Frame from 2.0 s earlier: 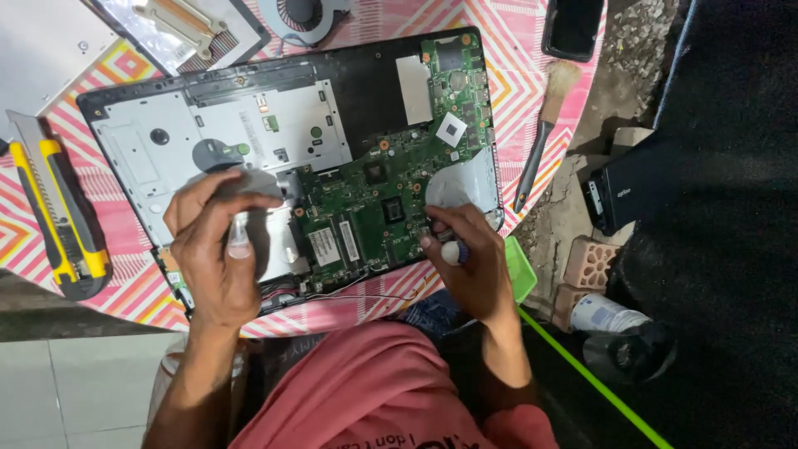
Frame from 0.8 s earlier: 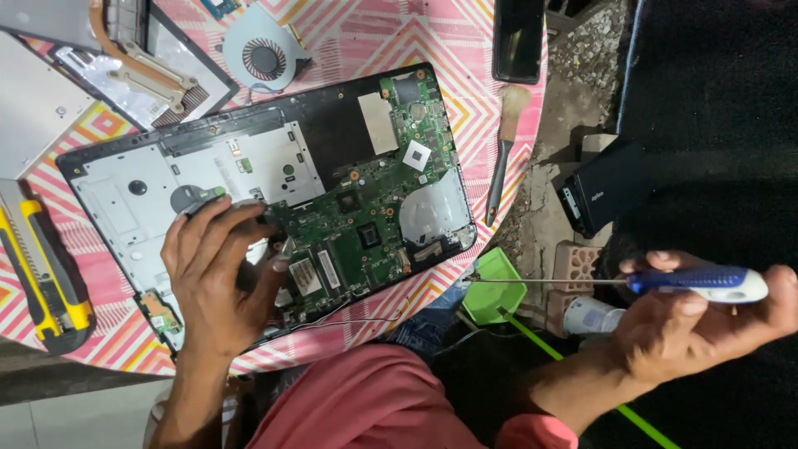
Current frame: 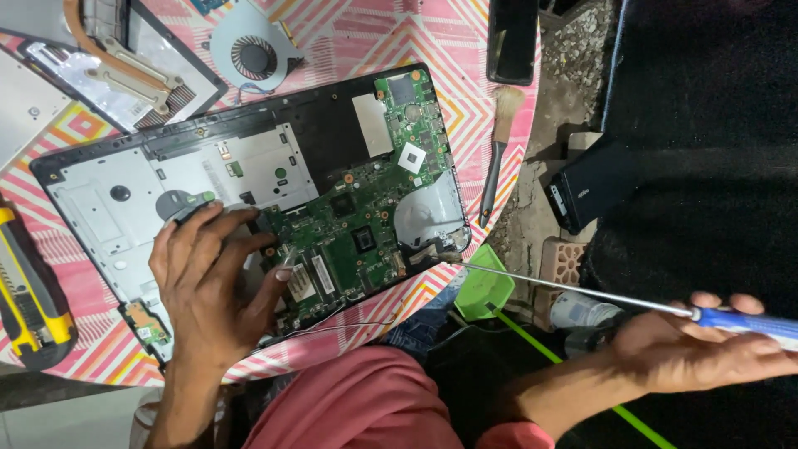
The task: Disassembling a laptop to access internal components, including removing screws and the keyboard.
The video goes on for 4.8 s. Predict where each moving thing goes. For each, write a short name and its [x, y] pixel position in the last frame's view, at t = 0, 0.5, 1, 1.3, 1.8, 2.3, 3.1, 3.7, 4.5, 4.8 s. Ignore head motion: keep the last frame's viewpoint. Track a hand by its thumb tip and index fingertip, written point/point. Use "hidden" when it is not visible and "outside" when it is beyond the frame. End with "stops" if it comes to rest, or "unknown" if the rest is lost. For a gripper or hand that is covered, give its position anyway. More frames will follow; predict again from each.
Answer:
grey and black laptop: [259, 215] [259, 215] [259, 215] [259, 215] [259, 215] [259, 215] [259, 215] [259, 215] [283, 209] [296, 216]
long screwdriver with blue and white handle: [667, 311] [587, 260] [558, 223] [553, 220] [616, 313] [631, 341] [484, 252] [488, 265] [484, 261] [500, 255]
left hand: [284, 263]/[271, 242] [283, 257]/[270, 240] [283, 251]/[272, 237] [285, 251]/[272, 233] [283, 250]/[270, 234] [285, 252]/[267, 236] [305, 279]/[286, 247] [291, 328]/[262, 316] [300, 339]/[268, 302] [317, 350]/[284, 323]
right hand: [760, 345]/outside [669, 275]/[715, 271] [628, 214]/[651, 211] [610, 211]/[638, 208] [681, 377]/[702, 341] [716, 393]/[722, 366] [461, 245]/[471, 233] [462, 249]/[470, 230] [469, 250]/[466, 224] [470, 246]/[493, 218]

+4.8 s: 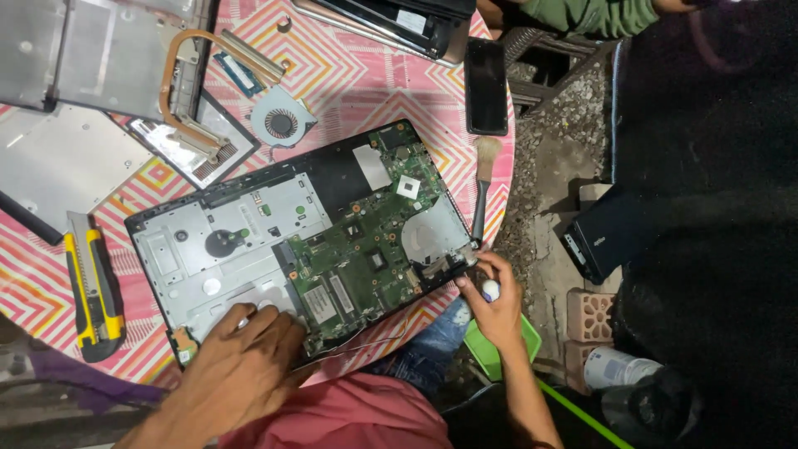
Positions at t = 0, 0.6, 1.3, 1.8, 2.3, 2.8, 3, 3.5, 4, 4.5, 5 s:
grey and black laptop: [305, 252] [313, 216] [335, 256] [339, 259] [341, 263] [344, 260] [336, 258] [322, 256] stops
long screwdriver with blue and white handle: [487, 288] [552, 175] [509, 262] [433, 327] [408, 345] [409, 347] [410, 343] stops
left hand: [317, 370]/[290, 344] [253, 293]/[215, 293] [340, 365]/[321, 356] [225, 237]/[189, 223] [212, 228]/[192, 219] [220, 226]/[187, 231] [217, 222]/[187, 230] [203, 239]/[163, 264] [190, 241]/[172, 247] [188, 234]/[177, 261] [197, 242]/[173, 257]
right hand: [460, 280]/[479, 254] [498, 163]/[519, 139] [477, 260]/[486, 230] [406, 326]/[409, 294] [379, 339]/[383, 312] [380, 336]/[381, 311] [382, 330]/[383, 307] [386, 329]/[384, 307] stops

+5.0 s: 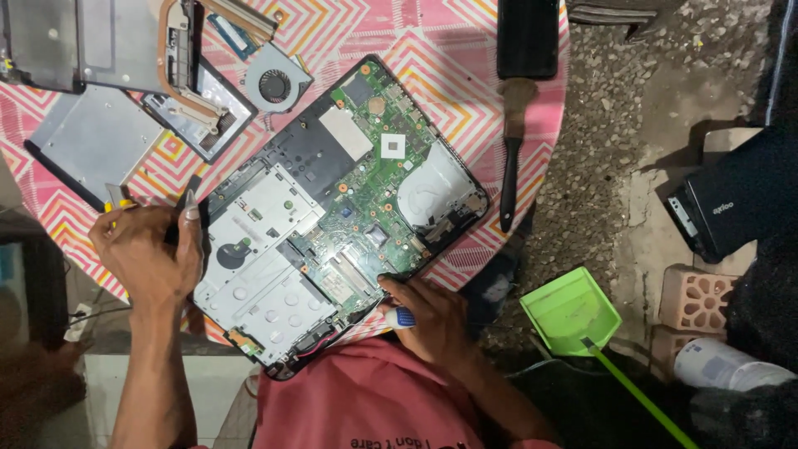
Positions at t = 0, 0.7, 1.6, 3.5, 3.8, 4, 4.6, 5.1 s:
grey and black laptop: [334, 222] [329, 220] [218, 207] [264, 204] [270, 188] [269, 184] [277, 188] [276, 191]
long screwdriver with blue and white handle: [403, 318] [404, 312] [305, 196] [364, 382] [369, 356] [372, 357] [373, 349] [438, 263]
left hand: [190, 211]/[178, 223] [212, 214]/[180, 215] [68, 252]/outside unknown
right hand: [380, 301]/[380, 280] [384, 300]/[381, 277] [253, 211]/[140, 132] [341, 347]/[332, 343] [344, 341]/[342, 331] [345, 339]/[343, 331] [348, 338]/[343, 330] [421, 250]/[424, 246]

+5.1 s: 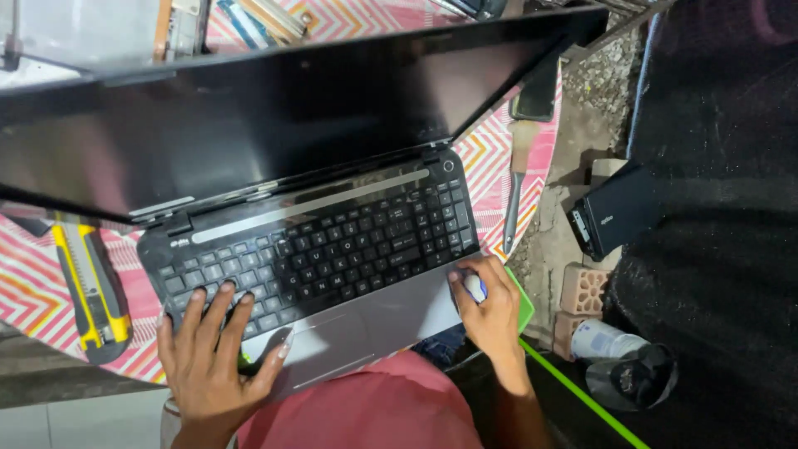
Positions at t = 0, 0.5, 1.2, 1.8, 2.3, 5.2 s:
grey and black laptop: [312, 218] [306, 213] [308, 222] [318, 221] [318, 221] [357, 297]
long screwdriver with blue and white handle: [474, 288] [465, 269] [471, 290] [504, 319] [559, 389] outside
left hand: [282, 343]/[250, 301] [281, 332]/[251, 303] [270, 346]/[242, 323] [305, 376]/[283, 364] [450, 397]/[444, 370] [167, 265]/[165, 271]
right hand: [457, 276]/[458, 273] [454, 258]/[461, 265] [461, 272]/[469, 257] [493, 285]/[498, 266] [643, 320]/[633, 316] [482, 411]/[467, 363]

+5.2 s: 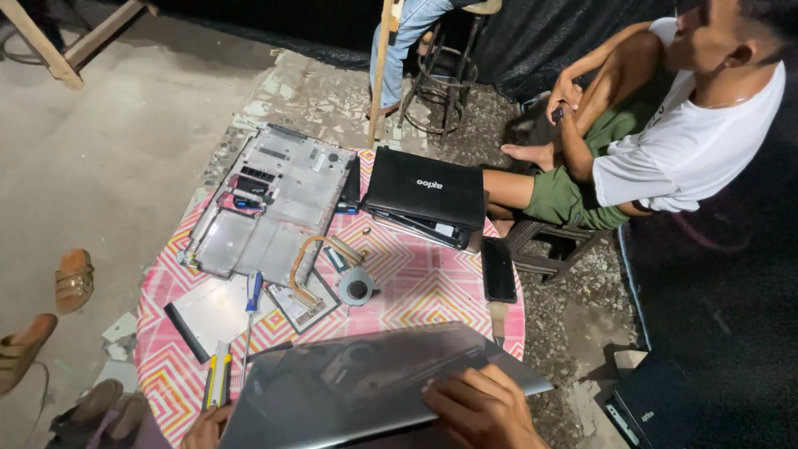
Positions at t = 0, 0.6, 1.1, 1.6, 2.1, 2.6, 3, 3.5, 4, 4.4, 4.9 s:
laptop bottom cover with silver inside: [272, 206] [272, 206] [272, 206] [272, 206] [272, 206] [260, 204] [220, 170] [185, 169] [196, 147] [234, 175] [292, 225]
left hand: [235, 411]/[231, 418] [247, 401]/[239, 389] [246, 416]/[243, 405] [245, 421]/[245, 432] [181, 285]/[161, 275] [195, 219]/[186, 248] [144, 203]/[136, 238] [116, 201]/[117, 238] [119, 187]/[106, 224] [163, 210]/[158, 244] [224, 257]/[220, 271]
right hand: [432, 410]/[428, 393] [423, 395]/[417, 390] [419, 444]/[425, 412] [425, 420]/[424, 392] [429, 416]/[429, 388] [426, 421]/[429, 397] [429, 424]/[429, 397] [430, 421]/[428, 395] [425, 425]/[428, 398] stops

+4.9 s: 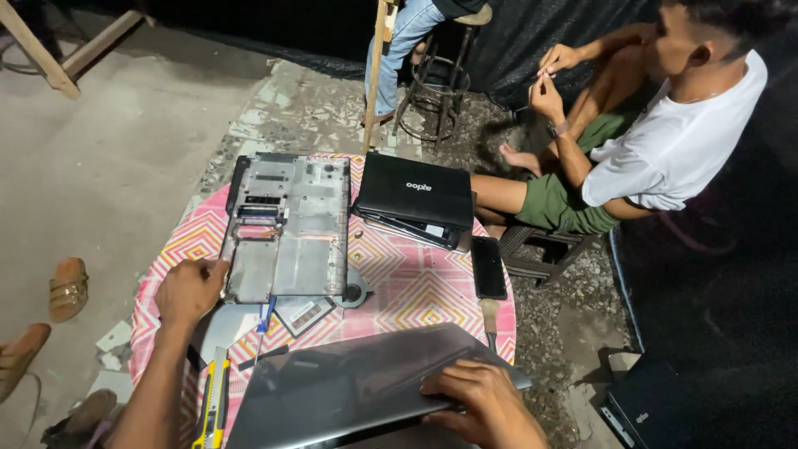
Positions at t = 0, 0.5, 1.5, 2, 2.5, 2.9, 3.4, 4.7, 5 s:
grey and black laptop: [368, 393] [358, 389] [362, 354] [365, 350] [367, 356] [366, 359] [354, 359] [355, 355] [359, 348]
left hand: [223, 261]/[219, 275] [248, 395]/[259, 362] [212, 335]/[255, 324] [218, 308]/[256, 311] [220, 309]/[253, 307] [233, 346]/[210, 335] outside/[366, 401] outside/[367, 397] outside/[367, 397]
right hand: [419, 421]/[426, 392] [414, 379]/[418, 361] [403, 302]/[411, 298] [402, 283]/[407, 279] [403, 292]/[407, 286] [402, 295]/[405, 286] [393, 264]/[397, 255] [478, 223]/[478, 222] [512, 232]/[521, 224]

